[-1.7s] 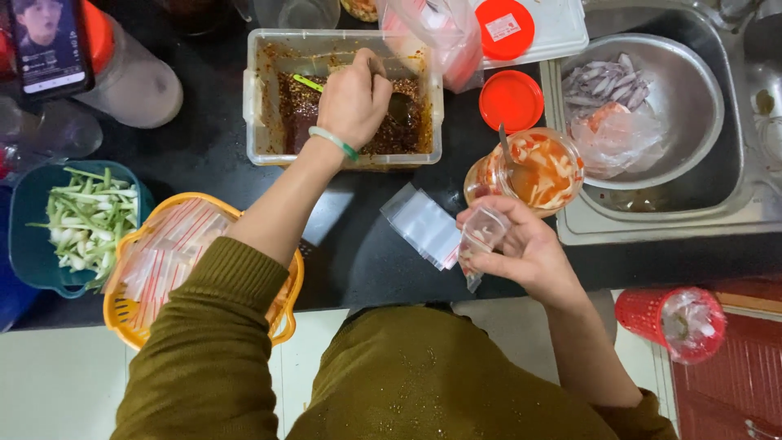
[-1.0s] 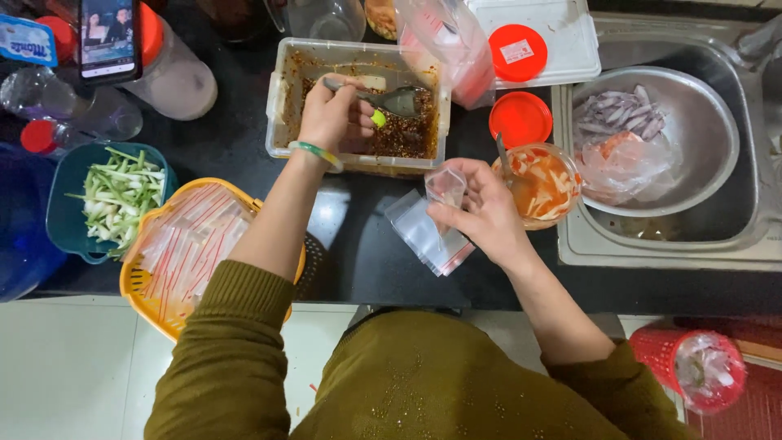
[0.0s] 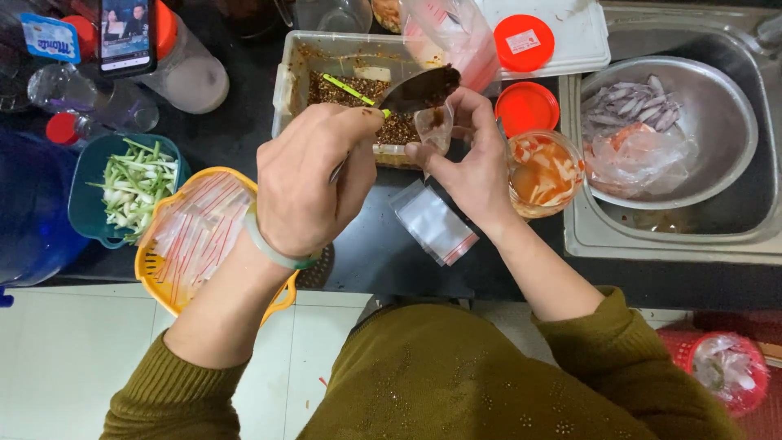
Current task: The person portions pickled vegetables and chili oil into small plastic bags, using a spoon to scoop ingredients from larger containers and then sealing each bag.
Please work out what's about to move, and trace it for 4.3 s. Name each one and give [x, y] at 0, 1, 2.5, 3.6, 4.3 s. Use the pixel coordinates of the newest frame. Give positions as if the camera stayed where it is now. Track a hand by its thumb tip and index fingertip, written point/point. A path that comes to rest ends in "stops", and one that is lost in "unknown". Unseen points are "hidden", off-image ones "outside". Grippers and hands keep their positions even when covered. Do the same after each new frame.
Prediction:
small clear zip bag: [434, 132] [460, 191] [367, 211] [216, 293] hidden
left hand: [354, 126]/[373, 123] [403, 63]/[405, 66] [354, 206]/[356, 205] [186, 284]/[189, 269] [256, 233]/[273, 232]
right hand: [411, 146]/[448, 100] [443, 204]/[468, 158] [389, 196]/[389, 191] [338, 241]/[333, 227] [297, 272]/[306, 285]

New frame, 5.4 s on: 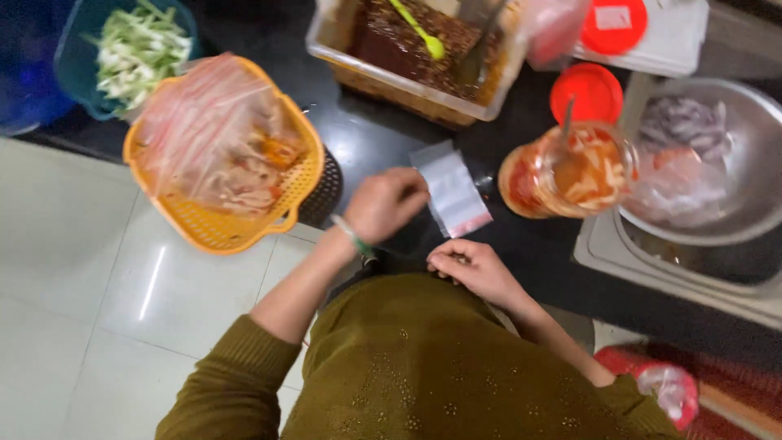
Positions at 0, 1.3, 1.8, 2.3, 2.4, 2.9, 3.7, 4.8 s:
small clear zip bag: hidden [445, 196] [440, 177] [438, 190] [438, 200] [457, 213] [466, 245] [586, 262]
left hand: [426, 199]/[427, 190] [438, 209]/[443, 198] [410, 178]/[410, 177] [431, 191]/[421, 191] [427, 179]/[412, 179] [443, 227]/[443, 225] [474, 165]/[479, 143] [602, 150]/[596, 142]
right hand: [434, 260]/[429, 259] [450, 199]/[448, 208] [436, 210]/[437, 215] [449, 201]/[446, 185] [441, 215]/[441, 194] [450, 243]/[449, 188] [468, 262]/[449, 213] [603, 275]/[593, 224]

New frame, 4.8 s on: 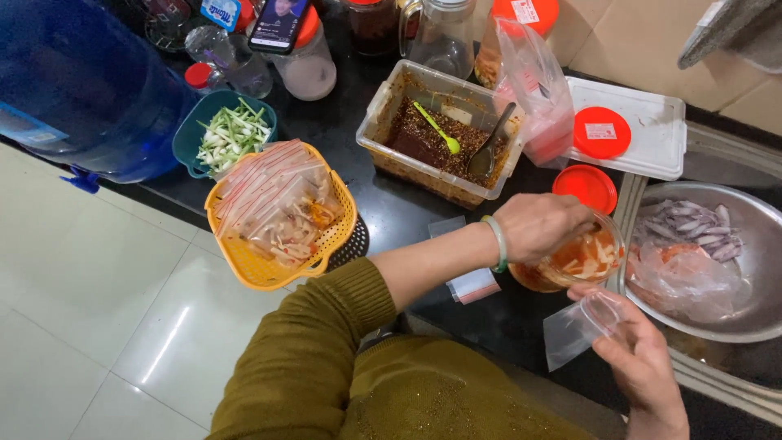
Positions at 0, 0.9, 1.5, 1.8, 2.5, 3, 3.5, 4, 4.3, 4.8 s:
small clear zip bag: [579, 329] [594, 345] [579, 341] [576, 339] [573, 341] [577, 340] [581, 337] [603, 332] [640, 307] [640, 291]
shiny steel soup spoon: hidden [570, 234] [579, 255] [573, 255] [598, 244] [581, 251] [604, 258] [575, 224] [571, 200] [675, 162]
left hand: [586, 229]/[583, 223] [560, 224]/[558, 224] [562, 229]/[561, 244] [554, 232]/[559, 244] [587, 231]/[587, 232] [561, 227]/[569, 237] [585, 253]/[588, 252] [543, 197]/[555, 208] [547, 168]/[559, 184] [645, 107]/[646, 137]
right hand: [594, 341]/[585, 294] [585, 371]/[592, 317] [568, 361]/[584, 312] [563, 357]/[582, 311] [561, 359]/[579, 314] [563, 358]/[581, 312] [568, 356]/[585, 311] [592, 345]/[608, 302] [609, 313]/[642, 280] [615, 295]/[645, 265]

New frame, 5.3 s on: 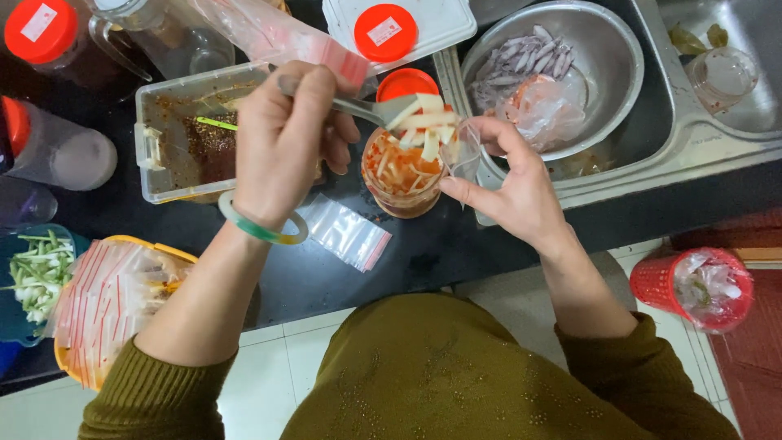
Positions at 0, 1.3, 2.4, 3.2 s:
small clear zip bag: [462, 153] [440, 144] [420, 134] [483, 174]
shiny steel soup spoon: [370, 111] hidden [296, 92] [380, 141]
right hand: [445, 184]/[466, 127] [425, 166]/[438, 118] [408, 160]/[420, 102] [530, 161]/[481, 114]

